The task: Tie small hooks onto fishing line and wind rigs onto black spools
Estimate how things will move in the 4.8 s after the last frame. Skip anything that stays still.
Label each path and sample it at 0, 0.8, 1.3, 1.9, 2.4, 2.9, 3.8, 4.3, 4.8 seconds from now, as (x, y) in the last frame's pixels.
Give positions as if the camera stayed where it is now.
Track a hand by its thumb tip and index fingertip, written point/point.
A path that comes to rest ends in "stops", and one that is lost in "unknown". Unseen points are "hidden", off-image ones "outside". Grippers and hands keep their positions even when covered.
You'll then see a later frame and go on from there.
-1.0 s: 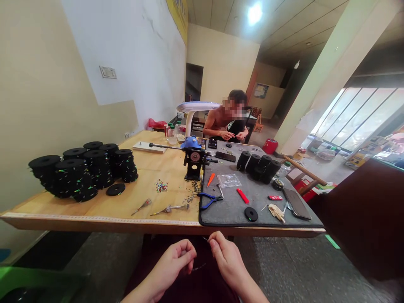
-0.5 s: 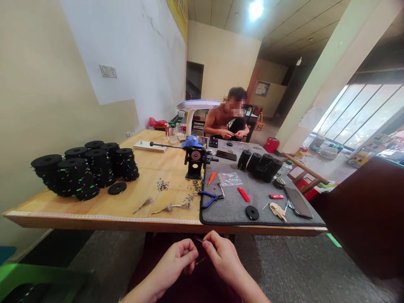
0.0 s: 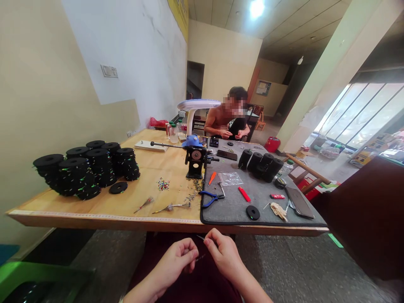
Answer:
silver thread snips: (202, 238) (223, 207) stops
fishing line rig with small beads: (199, 258) (181, 230) (164, 224) (158, 228) (159, 220) (159, 220) (169, 219) (170, 219) (180, 225)
left hand: (203, 249)/(196, 257) (184, 232)/(182, 243) (157, 224)/(161, 224) (152, 241)/(158, 235) (154, 236)/(159, 219) (152, 237)/(157, 218) (157, 234)/(160, 219) (156, 232)/(159, 219) (178, 229)/(181, 233)
right hand: (207, 238)/(207, 244) (189, 225)/(179, 234) (170, 224)/(170, 229) (163, 217)/(162, 220) (162, 217)/(162, 221) (162, 217)/(162, 220) (183, 218)/(180, 221) (187, 220)/(182, 222) (185, 227)/(182, 230)

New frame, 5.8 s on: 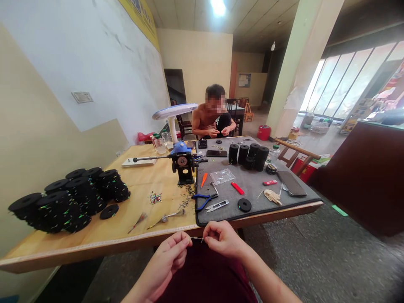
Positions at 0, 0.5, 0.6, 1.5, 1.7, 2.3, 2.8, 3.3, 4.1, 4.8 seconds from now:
right hand: (208, 240)/(204, 243) (209, 238)/(206, 241) (209, 237)/(207, 241) (216, 233)/(209, 228) (203, 242)/(200, 241) (212, 235)/(212, 240) (214, 235)/(208, 233) (205, 239)/(202, 244) (210, 240)/(204, 239) (205, 238)/(203, 243)

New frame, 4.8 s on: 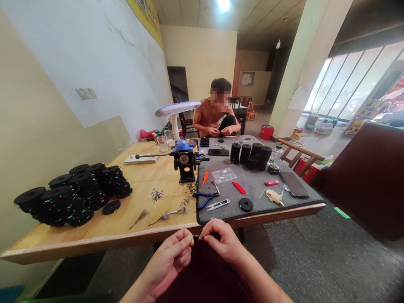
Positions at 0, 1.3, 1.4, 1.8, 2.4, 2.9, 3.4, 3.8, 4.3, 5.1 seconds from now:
right hand: (206, 237)/(204, 242) (205, 240)/(204, 244) (207, 240)/(205, 244) (203, 243)/(200, 239) (203, 239)/(204, 249) (203, 240)/(200, 242) (203, 241)/(202, 247) (203, 243)/(198, 245) (198, 243)/(197, 245) (202, 241)/(200, 245)

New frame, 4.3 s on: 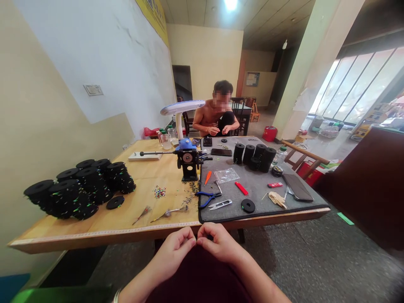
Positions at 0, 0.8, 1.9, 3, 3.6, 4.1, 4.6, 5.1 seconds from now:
black foam spool: (247, 205) (247, 205) (196, 229) (188, 246) (184, 234) (183, 246) (187, 236) (186, 237)
fishing line rig with small beads: (196, 241) (198, 242) (194, 239) (188, 243) (191, 232) (185, 236) (184, 232) (181, 232)
left hand: (197, 238)/(190, 248) (199, 240)/(192, 250) (182, 255)/(188, 241) (182, 259)/(188, 232) (186, 240)/(188, 226) (179, 242)/(185, 240) (187, 237)/(188, 233) (186, 238)/(188, 234)
right hand: (200, 241)/(199, 244) (204, 240)/(202, 244) (201, 228)/(201, 223) (190, 231)/(196, 235) (195, 238)/(196, 244) (194, 237)/(191, 235) (195, 239)/(192, 237) (199, 235)/(196, 236)

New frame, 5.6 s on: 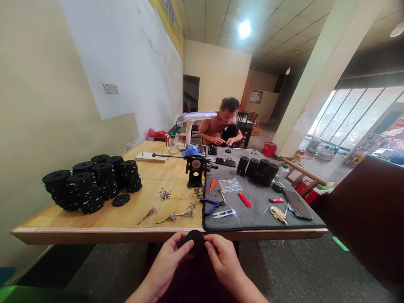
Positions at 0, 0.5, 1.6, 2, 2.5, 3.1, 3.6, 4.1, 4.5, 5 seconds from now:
black foam spool: (195, 242) (197, 245) (193, 258) (196, 255) (204, 256) (204, 260) (205, 260) (203, 259) (205, 258) (204, 261)
fishing line rig with small beads: (204, 237) hidden (201, 252) (200, 252) (207, 253) (204, 260) (206, 257) (204, 257) hidden hidden
left hand: (194, 241)/(196, 238) (198, 244)/(197, 240) (197, 250)/(197, 248) (197, 249)/(199, 237) (201, 261)/(203, 245) (202, 263)/(204, 247) (204, 261)/(204, 250) (199, 265)/(204, 245) (204, 260)/(204, 246) (205, 260)/(205, 252)
right hand: (207, 243)/(201, 244) (201, 248)/(198, 247) (208, 252)/(206, 259) (203, 246)/(206, 254) (208, 245)/(211, 249) (209, 247)/(209, 252) (206, 247)/(208, 252) (207, 246)/(211, 252) (208, 252)/(208, 254) (205, 252)/(206, 256)

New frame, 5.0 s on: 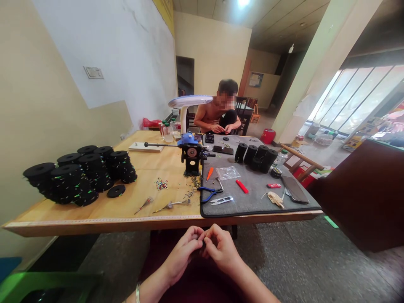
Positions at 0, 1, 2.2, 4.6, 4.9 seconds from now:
black foam spool: (201, 247) (195, 247) (197, 246) (149, 240) (146, 234)
fishing line rig with small beads: hidden (199, 245) hidden (152, 235) (149, 231)
left hand: (203, 245)/(203, 238) (197, 244)/(192, 242) (194, 245)/(193, 240) (147, 235)/(144, 238) (145, 232)/(140, 235)
right hand: (203, 238)/(204, 242) (214, 224)/(213, 225) (199, 236)/(200, 240) (169, 187)/(168, 188) (164, 205)/(166, 208)

